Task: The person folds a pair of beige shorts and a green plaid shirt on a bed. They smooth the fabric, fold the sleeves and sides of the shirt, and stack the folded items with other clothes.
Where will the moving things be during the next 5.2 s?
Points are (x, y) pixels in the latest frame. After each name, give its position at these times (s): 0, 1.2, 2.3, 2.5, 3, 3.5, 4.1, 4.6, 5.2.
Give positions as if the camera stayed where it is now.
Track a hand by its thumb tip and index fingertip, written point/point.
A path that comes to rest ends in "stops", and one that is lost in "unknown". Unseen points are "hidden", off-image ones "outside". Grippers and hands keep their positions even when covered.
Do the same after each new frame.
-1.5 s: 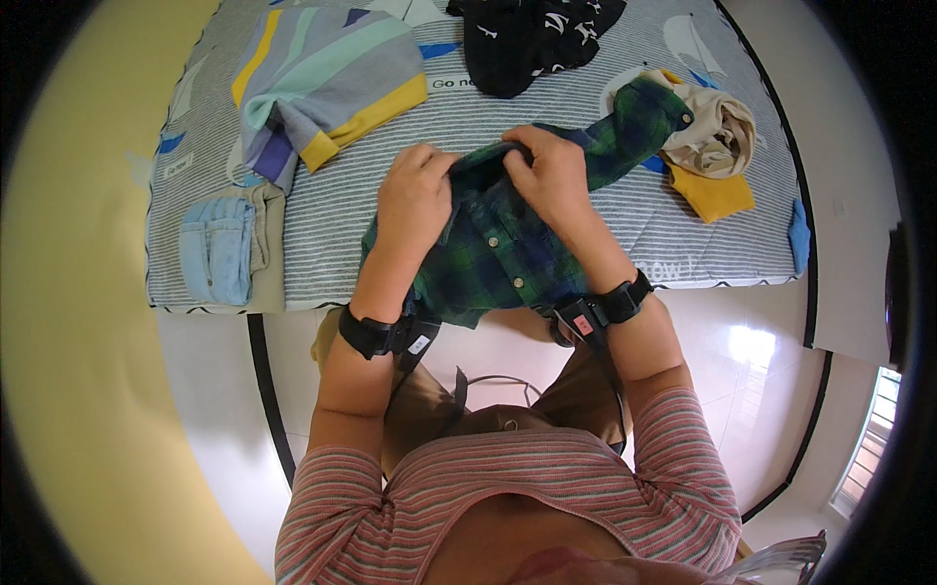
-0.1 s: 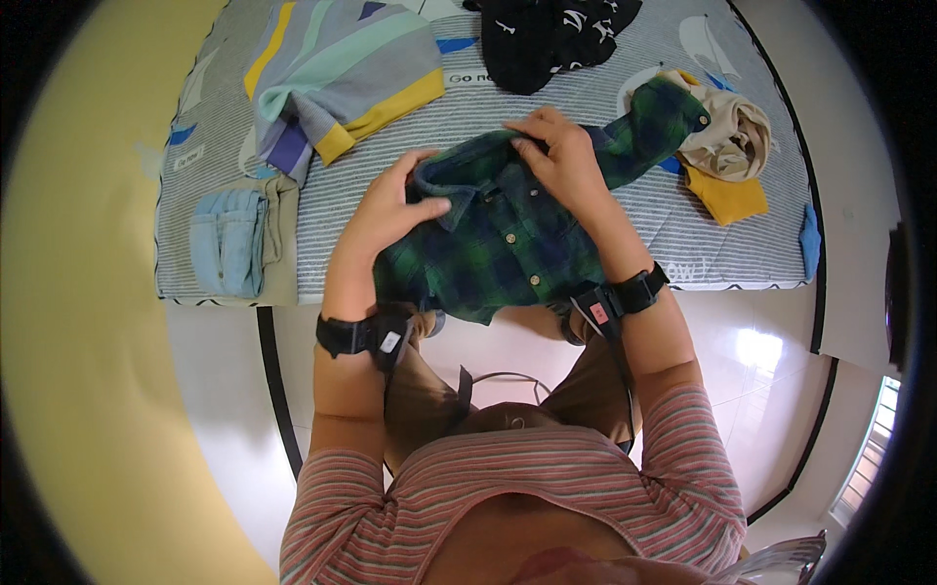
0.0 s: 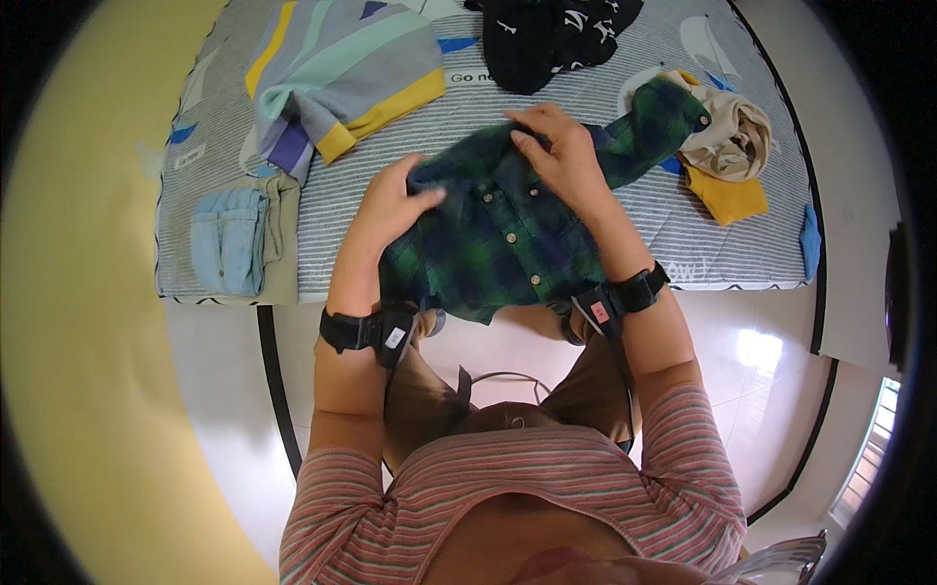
left hand: (440, 194)/(434, 164) (494, 148)/(477, 148) (481, 147)/(481, 133) (469, 143)/(464, 134) (461, 147)/(452, 137) (465, 150)/(458, 142) (424, 140)/(417, 126) (426, 165)/(403, 178) (432, 207)/(421, 200)
right hand: (516, 138)/(510, 114) (522, 172)/(507, 141) (538, 219)/(507, 190) (554, 243)/(530, 210) (542, 291)/(535, 272) (558, 283)/(552, 280) (540, 253)/(542, 241) (517, 136)/(517, 105) (558, 158)/(563, 151)

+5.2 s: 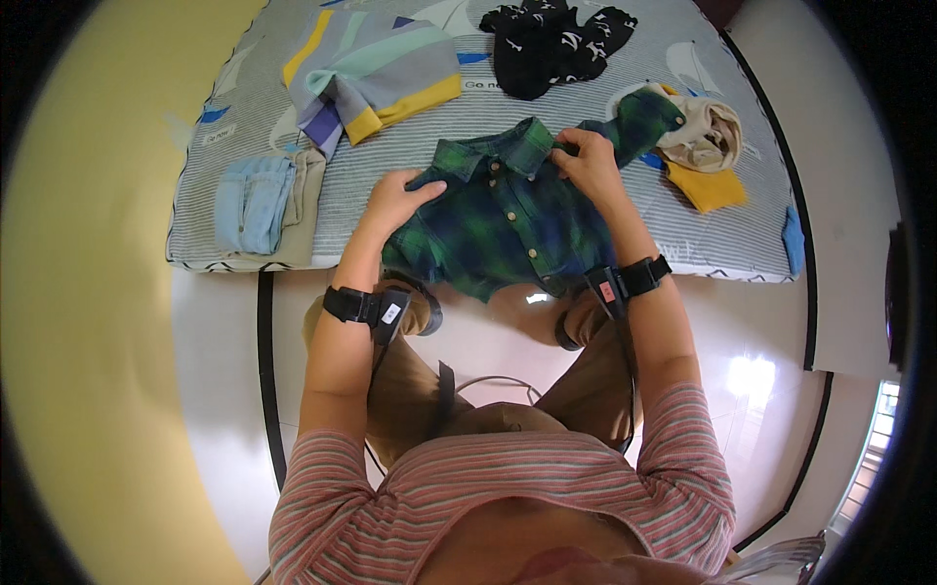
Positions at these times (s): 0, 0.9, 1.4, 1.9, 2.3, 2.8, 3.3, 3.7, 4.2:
green plaid shirt: (508, 214) (511, 182) (515, 9) (511, 176) (507, 179) (509, 184) (507, 189) stops
left hand: (443, 185)/(433, 183) (237, 155)/(248, 163) (254, 116)/(246, 120) (595, 264)/(603, 242) (390, 166)/(368, 155) (392, 168)/(376, 146) (528, 181)/(529, 145) (460, 153)/(450, 122) (418, 124)/(414, 109)
right hand: (552, 149)/(557, 145) (721, 51)/(715, 35) outside (629, 162)/(621, 165) (609, 147)/(605, 156) (617, 162)/(628, 148) (570, 162)/(583, 133) (569, 156)/(583, 128) unknown

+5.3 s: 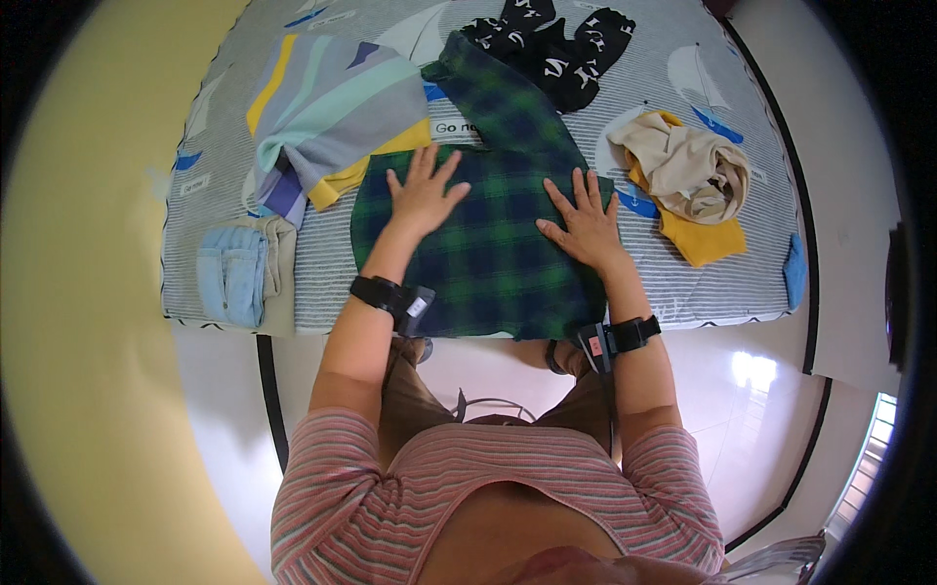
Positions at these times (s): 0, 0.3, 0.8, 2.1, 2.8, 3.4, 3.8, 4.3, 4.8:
green plaid shirt: (485, 240) (485, 240) (485, 240) (492, 251) (493, 256) (491, 221) (491, 219) (495, 217) (493, 224)
left hand: (468, 188)/(459, 156) (488, 239)/(485, 191) (474, 247)/(469, 197) (393, 297)/(363, 251) (382, 298)/(392, 281) (399, 244)/(384, 225) (392, 231)/(377, 222) (390, 236)/(374, 221) (397, 256)/(380, 236)

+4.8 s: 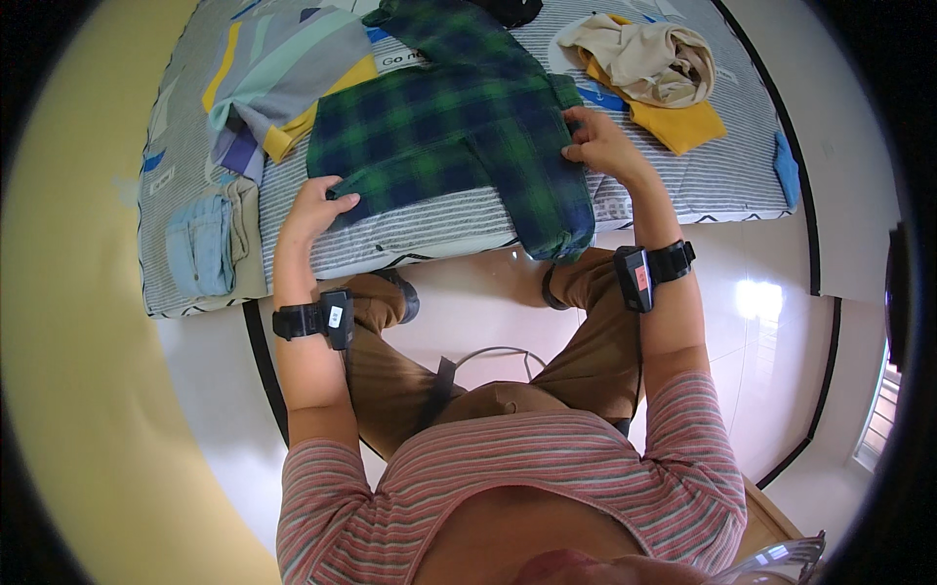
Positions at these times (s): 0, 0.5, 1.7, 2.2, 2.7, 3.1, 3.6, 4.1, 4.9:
green plaid shirt: (451, 140) (446, 134) (449, 137) (449, 140) (455, 134) (436, 129) (440, 136) stops
left hand: (358, 194)/(341, 181) (337, 164)/(327, 170) (340, 176)/(316, 148) (461, 184)/(482, 211) (471, 113)/(474, 99) (505, 142)/(502, 123) (484, 126)/(476, 109) (466, 131)/(444, 120) (470, 139)/(435, 102)
right hand: (566, 153)/(561, 116) (560, 155)/(563, 122) (562, 183)/(586, 183) (534, 156)/(537, 166) (540, 73)/(520, 84) (513, 82)/(511, 77) (524, 115)/(530, 69) (511, 108)/(520, 71) (513, 108)/(521, 71)

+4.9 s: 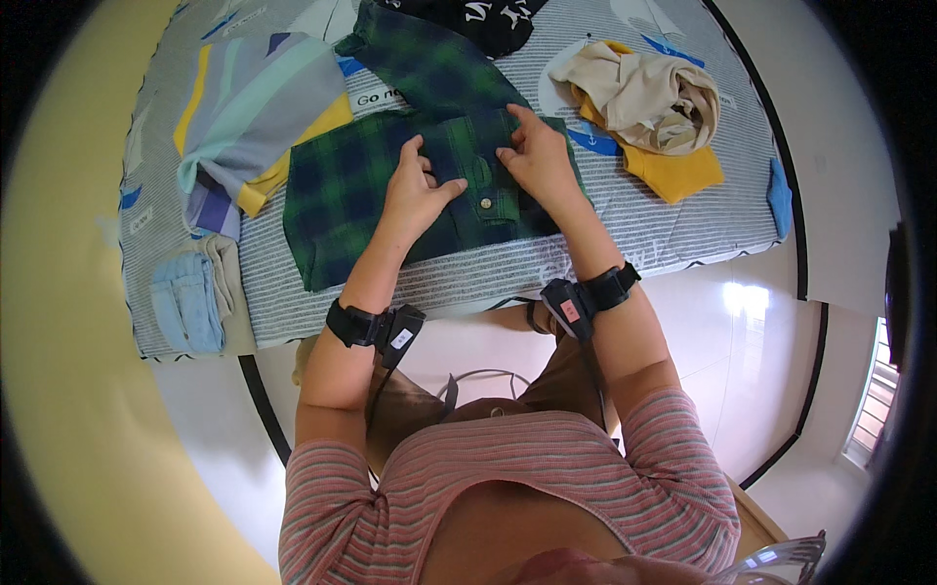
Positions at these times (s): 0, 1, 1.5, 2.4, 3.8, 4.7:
green plaid shirt: (425, 187) (429, 187) (427, 186) (429, 187) (431, 168) (429, 183)
left hand: (456, 185)/(418, 141) (450, 187)/(430, 126) (433, 213)/(453, 183) (444, 167)/(429, 166) (412, 93)/(403, 73) (458, 199)/(452, 179)
right hand: (502, 152)/(512, 109) (514, 166)/(511, 118) (527, 200)/(492, 174) (503, 152)/(509, 135) (445, 204)/(439, 160) (477, 210)/(467, 183)

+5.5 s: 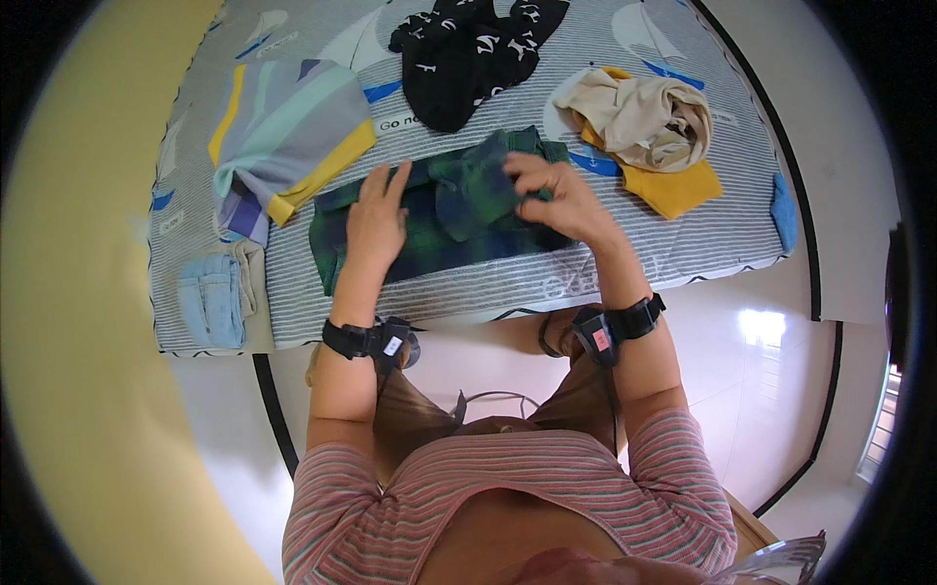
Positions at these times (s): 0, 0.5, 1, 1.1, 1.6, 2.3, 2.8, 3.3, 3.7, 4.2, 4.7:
left hand: (400, 209)/(404, 165) (370, 209)/(383, 183) (369, 206)/(383, 181) (365, 206)/(379, 182) (343, 221)/(335, 196) (407, 208)/(370, 185) (363, 211)/(331, 188) (484, 218)/(462, 172) (486, 230)/(480, 196) (491, 266)/(504, 227) (483, 246)/(493, 209)
right hand: (520, 212)/(516, 198) (537, 256)/(547, 246) (495, 194)/(505, 154) (492, 197)/(506, 156) (493, 192)/(511, 156) (473, 204)/(474, 164) (483, 208)/(489, 163) (521, 218)/(535, 178) (535, 186)/(533, 162) (533, 168)/(525, 152) (504, 206)/(496, 189)

